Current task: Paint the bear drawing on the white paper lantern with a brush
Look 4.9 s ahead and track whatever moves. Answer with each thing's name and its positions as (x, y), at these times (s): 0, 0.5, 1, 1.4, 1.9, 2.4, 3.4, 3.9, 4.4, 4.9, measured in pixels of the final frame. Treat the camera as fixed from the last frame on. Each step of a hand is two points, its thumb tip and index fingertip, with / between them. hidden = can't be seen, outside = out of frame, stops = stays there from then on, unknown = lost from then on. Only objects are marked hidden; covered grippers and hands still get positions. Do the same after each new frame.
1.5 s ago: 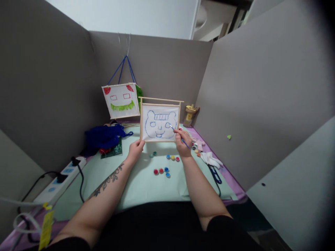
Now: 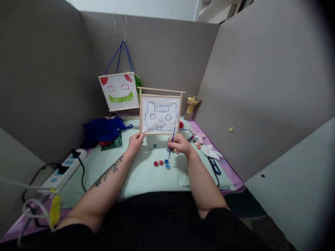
blue paintbrush: (172, 143) (167, 147) (166, 147) (167, 147) (167, 147) (187, 129) (180, 131) stops
right hand: (168, 144)/(169, 149) (166, 150)/(165, 154) (165, 151)/(165, 155) (166, 152)/(166, 156) (166, 151)/(166, 155) (184, 128)/(181, 124) (178, 128)/(175, 123) stops

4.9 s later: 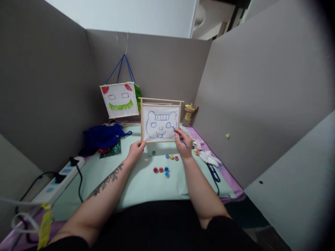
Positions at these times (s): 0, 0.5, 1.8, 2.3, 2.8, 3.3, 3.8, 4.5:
blue paintbrush: (180, 137) (182, 139) (179, 166) (194, 134) (183, 140) stops
right hand: (177, 134)/(175, 130) (176, 137)/(174, 135) (174, 168)/(172, 171) (187, 133)/(184, 129) (179, 137)/(178, 131) (179, 137)/(175, 132) stops

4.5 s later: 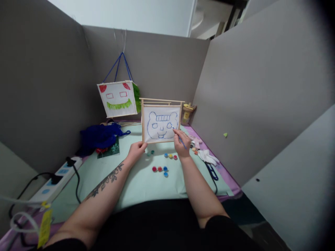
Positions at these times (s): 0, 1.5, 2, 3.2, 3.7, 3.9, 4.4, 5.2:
blue paintbrush: (180, 139) (182, 140) (180, 138) (179, 166) (178, 165) (177, 165) (200, 148) (184, 137)
right hand: (177, 135)/(173, 130) (179, 135)/(177, 130) (178, 135)/(174, 131) (173, 167)/(170, 170) (171, 166)/(170, 169) (171, 166)/(169, 169) (188, 144)/(184, 143) (180, 134)/(179, 130)

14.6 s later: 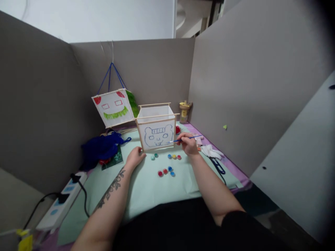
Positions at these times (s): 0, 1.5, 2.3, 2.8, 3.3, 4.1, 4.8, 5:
blue paintbrush: (185, 139) (195, 156) (197, 160) (187, 161) (175, 159) (168, 155) (168, 153) (171, 151)
strip of blue, yellow and pink paint pots: (174, 157) (186, 149) (182, 150) (171, 157) (166, 157) (162, 154) (162, 155) (163, 157)
left hand: (144, 154)/(142, 151) (143, 154)/(141, 155) (148, 149)/(148, 149) (165, 162)/(167, 154) (163, 159)/(163, 152) (161, 154)/(162, 151) stops
right hand: (182, 138)/(179, 139) (188, 154)/(191, 156) (185, 154)/(191, 158) (177, 160)/(179, 164) (168, 159)/(162, 155) (162, 155)/(158, 152) (163, 153)/(159, 153) (166, 150)/(161, 152)

